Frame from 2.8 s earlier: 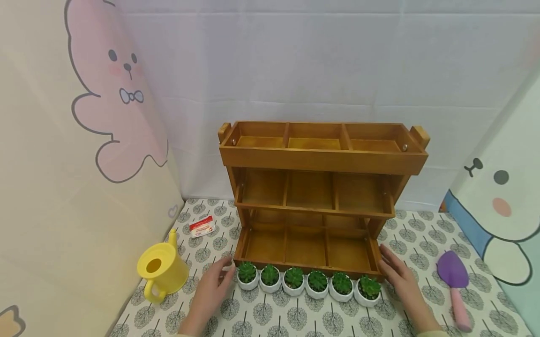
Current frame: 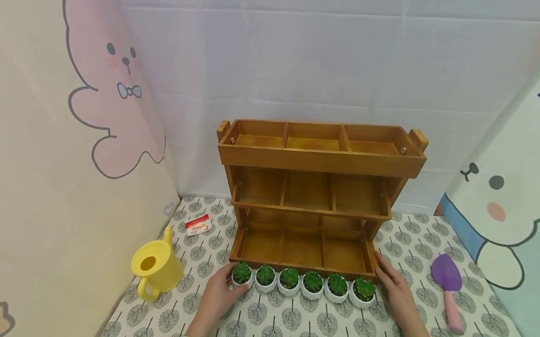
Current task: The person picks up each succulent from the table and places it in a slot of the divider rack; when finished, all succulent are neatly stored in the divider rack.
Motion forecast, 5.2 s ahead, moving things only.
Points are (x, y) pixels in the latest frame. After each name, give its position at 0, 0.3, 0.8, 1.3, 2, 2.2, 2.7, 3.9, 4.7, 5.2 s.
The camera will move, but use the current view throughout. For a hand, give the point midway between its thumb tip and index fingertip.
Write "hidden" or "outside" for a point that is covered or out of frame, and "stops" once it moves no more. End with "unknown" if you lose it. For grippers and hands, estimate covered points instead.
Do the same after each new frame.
green succulent in white pot: (242, 275) (239, 275) (236, 268) (240, 257) (249, 247) (252, 245) (255, 243) (263, 243) stops
left hand: (243, 274) (239, 274) (235, 266) (239, 256) (248, 248) (250, 246) (254, 242) (262, 243) stops

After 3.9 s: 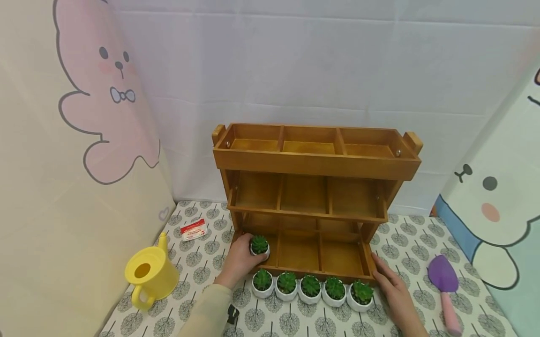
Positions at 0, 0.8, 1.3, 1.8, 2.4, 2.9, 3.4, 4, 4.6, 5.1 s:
left hand: (259, 247) (259, 246) (257, 247) (253, 253) (252, 268) (259, 275) (263, 282) stops

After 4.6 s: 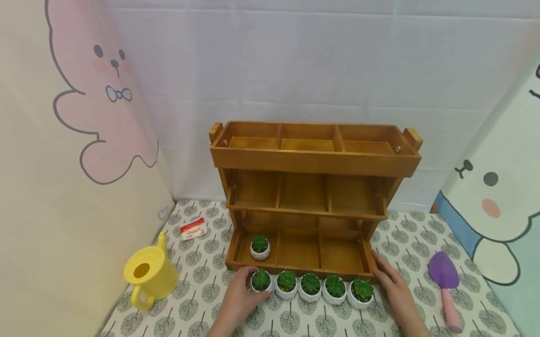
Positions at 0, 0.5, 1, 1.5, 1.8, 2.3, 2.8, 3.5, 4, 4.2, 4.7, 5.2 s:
green succulent in white pot: (261, 283) (260, 282) (258, 277) (261, 266) (266, 258) (278, 249) (287, 247) (298, 248) stops
left hand: (264, 282) (262, 282) (260, 276) (262, 264) (268, 256) (279, 248) (289, 245) (300, 248) stops

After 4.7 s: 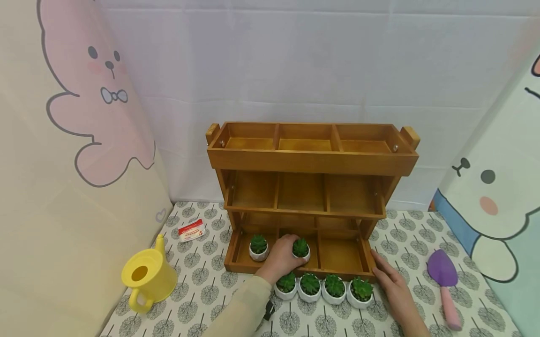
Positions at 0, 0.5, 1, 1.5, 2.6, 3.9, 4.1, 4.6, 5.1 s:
left hand: (302, 251) (301, 249) (297, 251) (294, 255) (283, 271) (286, 286) stops

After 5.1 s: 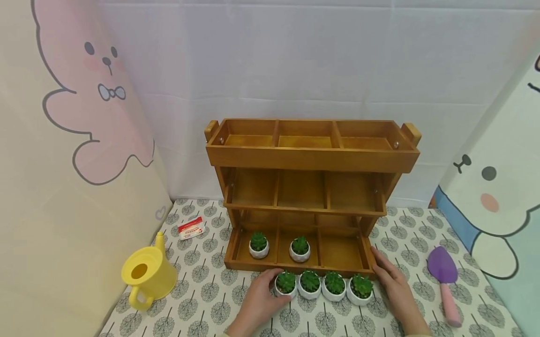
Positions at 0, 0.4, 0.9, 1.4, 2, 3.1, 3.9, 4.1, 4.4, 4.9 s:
green succulent in white pot: (285, 285) (283, 282) (283, 274) (295, 262) (318, 253) (344, 249) stops
left hand: (286, 285) (284, 281) (283, 274) (296, 261) (319, 252) (343, 251) stops

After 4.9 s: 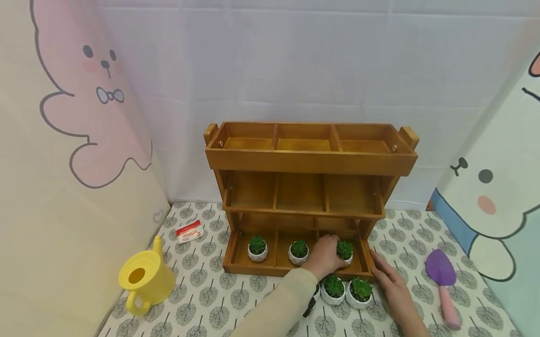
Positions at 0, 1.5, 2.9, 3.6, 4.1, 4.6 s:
left hand: (343, 252) (330, 255) (307, 273) (308, 286) stops

